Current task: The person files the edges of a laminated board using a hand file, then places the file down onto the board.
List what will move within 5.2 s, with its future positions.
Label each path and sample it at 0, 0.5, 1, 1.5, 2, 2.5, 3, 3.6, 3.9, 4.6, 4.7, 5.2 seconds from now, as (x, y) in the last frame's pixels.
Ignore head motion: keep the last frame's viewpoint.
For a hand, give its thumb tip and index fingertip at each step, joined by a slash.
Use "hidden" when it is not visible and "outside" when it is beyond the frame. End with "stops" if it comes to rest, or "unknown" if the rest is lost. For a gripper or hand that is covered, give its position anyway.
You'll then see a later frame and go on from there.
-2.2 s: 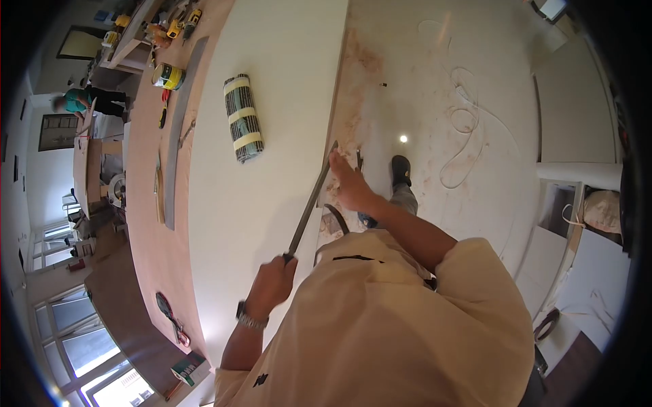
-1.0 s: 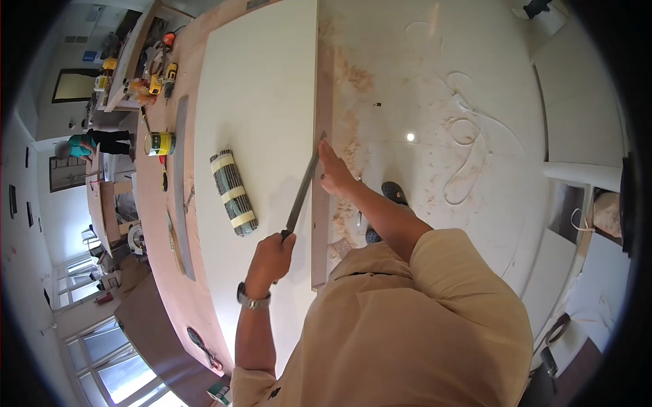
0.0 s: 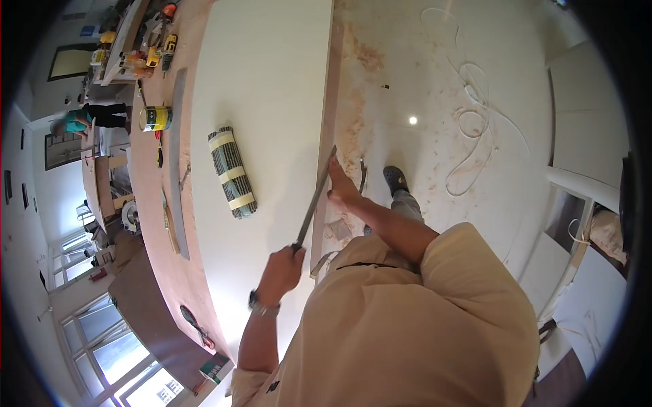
hand file with black and yellow handle: (313, 206) (314, 221) (312, 245) (306, 270) (300, 288) (300, 296) (304, 302) (299, 283) (306, 256) (301, 278) (297, 292) (297, 304)
left hand: (304, 250)/(294, 258) (306, 265)/(298, 274) (303, 291)/(296, 296) (300, 316)/(293, 318) (295, 330)/(290, 335) (292, 338)/(287, 340) (295, 339)/(289, 342) (290, 323)/(284, 329) (296, 299)/(291, 306) (292, 323)/(286, 330) (287, 336)/(280, 341) (286, 346)/(281, 350)
right hand: (333, 189)/(331, 158) (334, 204)/(333, 173) (333, 221)/(332, 189) (330, 240)/(325, 213) (329, 260)/(319, 234) (327, 276)/(317, 250) (329, 283)/(319, 262) (328, 252)/(323, 226) (330, 234)/(327, 207) (327, 257)/(323, 230) (323, 269)/(319, 242) (319, 288)/(312, 264)

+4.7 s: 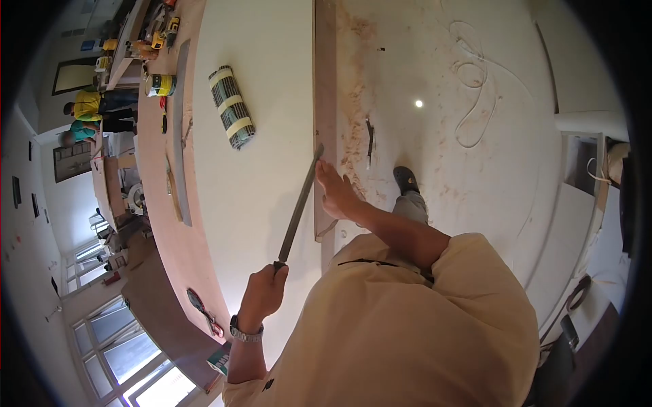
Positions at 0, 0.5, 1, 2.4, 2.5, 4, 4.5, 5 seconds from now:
hand file with black and yellow handle: (297, 213) (301, 236) (306, 255) (307, 298) (306, 307) (319, 313) (319, 326) (305, 320)
left hand: (285, 267)/(278, 280) (287, 291)/(282, 300) (297, 301)/(292, 308) (300, 342)/(295, 345) (300, 349)/(296, 352) (312, 349)/(308, 351) (313, 358)/(309, 359) (297, 357)/(293, 360)
right hand: (329, 192)/(322, 158) (327, 221)/(317, 189) (334, 230)/(322, 205) (335, 262)/(325, 240) (334, 274)/(325, 251) (339, 282)/(332, 264) (336, 299)/(329, 282) (332, 284)/(326, 262)

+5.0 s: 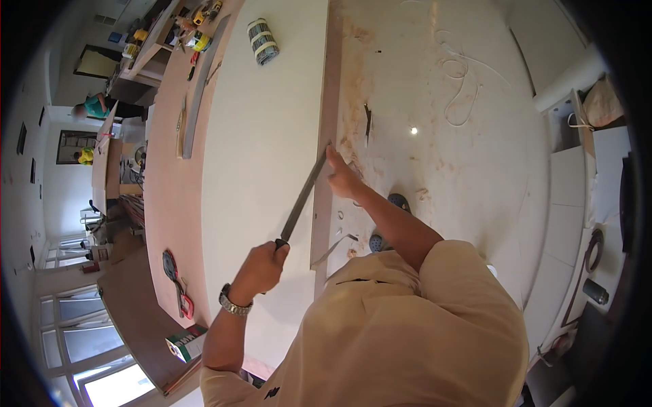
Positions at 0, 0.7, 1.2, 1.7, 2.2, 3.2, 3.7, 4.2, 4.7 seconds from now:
hand file with black and yellow handle: (301, 202) (315, 155) (316, 160) (314, 165) (311, 166) (254, 222) (221, 288) (222, 179) (276, 138)
left hand: (285, 246)/(277, 261) (305, 162)/(294, 179) (308, 176)/(299, 191) (306, 178)/(296, 196) (300, 190)/(290, 205) (272, 286)/(278, 288) (268, 328)/(266, 325) (273, 223)/(278, 227) (298, 183)/(297, 189)
right hand: (334, 176)/(330, 146) (343, 145)/(339, 126) (340, 149)/(337, 128) (335, 155)/(334, 130) (337, 156)/(335, 129) (298, 220)/(286, 201) (276, 243)/(267, 223) (309, 95)/(308, 77) (417, 111)/(417, 110)

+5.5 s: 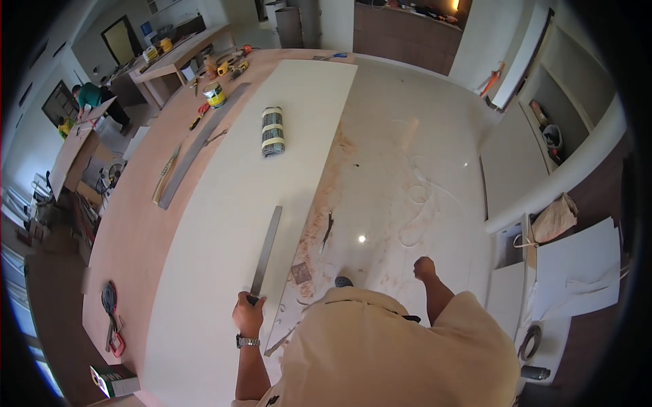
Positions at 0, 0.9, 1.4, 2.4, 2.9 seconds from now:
hand file with black and yellow handle: (264, 259) (259, 272) stops
left hand: (264, 299)/(249, 296) (285, 310)/(284, 309) (325, 335)/(321, 339) (369, 384)/(368, 377) outside
right hand: (413, 266)/(418, 267) (411, 258)/(417, 273) (424, 259)/(431, 260) (413, 256)/(414, 251) (404, 382)/(391, 375)

